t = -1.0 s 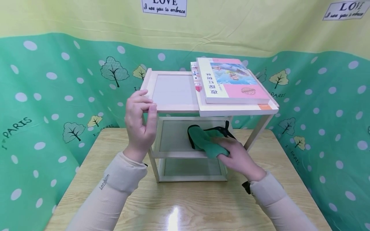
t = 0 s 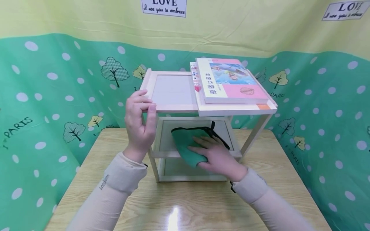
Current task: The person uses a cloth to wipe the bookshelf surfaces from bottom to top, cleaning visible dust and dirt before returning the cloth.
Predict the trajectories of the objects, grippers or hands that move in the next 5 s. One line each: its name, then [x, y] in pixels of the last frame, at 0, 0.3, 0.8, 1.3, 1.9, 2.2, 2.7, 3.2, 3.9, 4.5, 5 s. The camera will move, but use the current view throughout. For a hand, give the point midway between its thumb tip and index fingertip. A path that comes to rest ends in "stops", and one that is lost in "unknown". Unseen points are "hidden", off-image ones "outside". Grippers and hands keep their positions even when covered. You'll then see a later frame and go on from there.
green cloth with black trim: [193, 144] [186, 144] [176, 143] [175, 142] [173, 143] [173, 143] [173, 144] [176, 144] [190, 144] [205, 144] [209, 143]
right hand: [192, 154] [183, 154] [170, 153] [168, 153] [164, 154] [164, 154] [165, 154] [171, 155] [190, 155] [205, 155] [210, 155]

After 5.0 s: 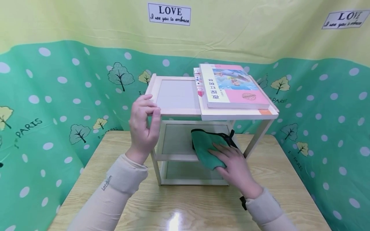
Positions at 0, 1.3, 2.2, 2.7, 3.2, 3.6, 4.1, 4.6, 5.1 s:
green cloth with black trim: [211, 146] [204, 147] [172, 155] [160, 135] [162, 96] [166, 106] [167, 105] [168, 106] [167, 100]
left hand: [153, 111] [153, 111] [151, 108] [146, 108] stops
right hand: [212, 158] [216, 156] [186, 164] [177, 146] [181, 101] [177, 105] [171, 119] [175, 109] [171, 103]

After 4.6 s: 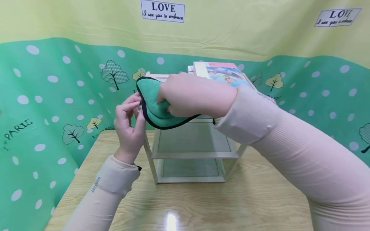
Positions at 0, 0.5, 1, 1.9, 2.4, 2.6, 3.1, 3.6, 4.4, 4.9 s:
green cloth with black trim: [161, 104] [160, 99] [159, 97] [163, 94] [172, 94] [174, 97] [169, 91] [171, 82] [172, 77] [171, 76]
right hand: [168, 107] [164, 101] [162, 99] [160, 105] [158, 105] [155, 115] [158, 110] [155, 104] [158, 86] [158, 89]

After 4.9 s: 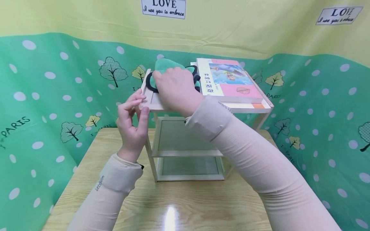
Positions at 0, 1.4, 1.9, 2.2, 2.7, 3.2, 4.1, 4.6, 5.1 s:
right hand: [159, 86] [153, 94] [151, 84] [151, 83] [152, 86] [149, 82] [147, 92] [146, 89] [149, 83]

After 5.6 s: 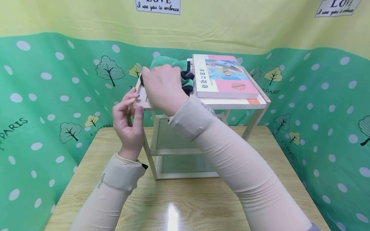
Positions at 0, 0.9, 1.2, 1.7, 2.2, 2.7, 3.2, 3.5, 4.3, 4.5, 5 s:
green cloth with black trim: [169, 69] [168, 70] [167, 70] [166, 70] [168, 70] [169, 69] [170, 69] [170, 69] [164, 72] [158, 75] [134, 77]
right hand: [148, 84] [143, 77] [142, 75] [148, 77] [148, 78] [147, 77] [149, 78] [149, 79] [149, 82] [149, 81] [140, 86]

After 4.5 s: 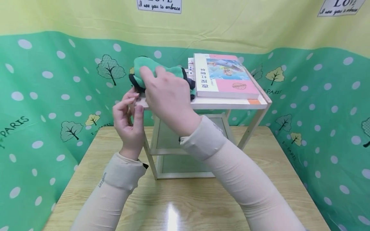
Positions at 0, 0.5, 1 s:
green cloth with black trim: [158, 74] [134, 76] [127, 81]
right hand: [150, 81] [139, 85] [141, 93]

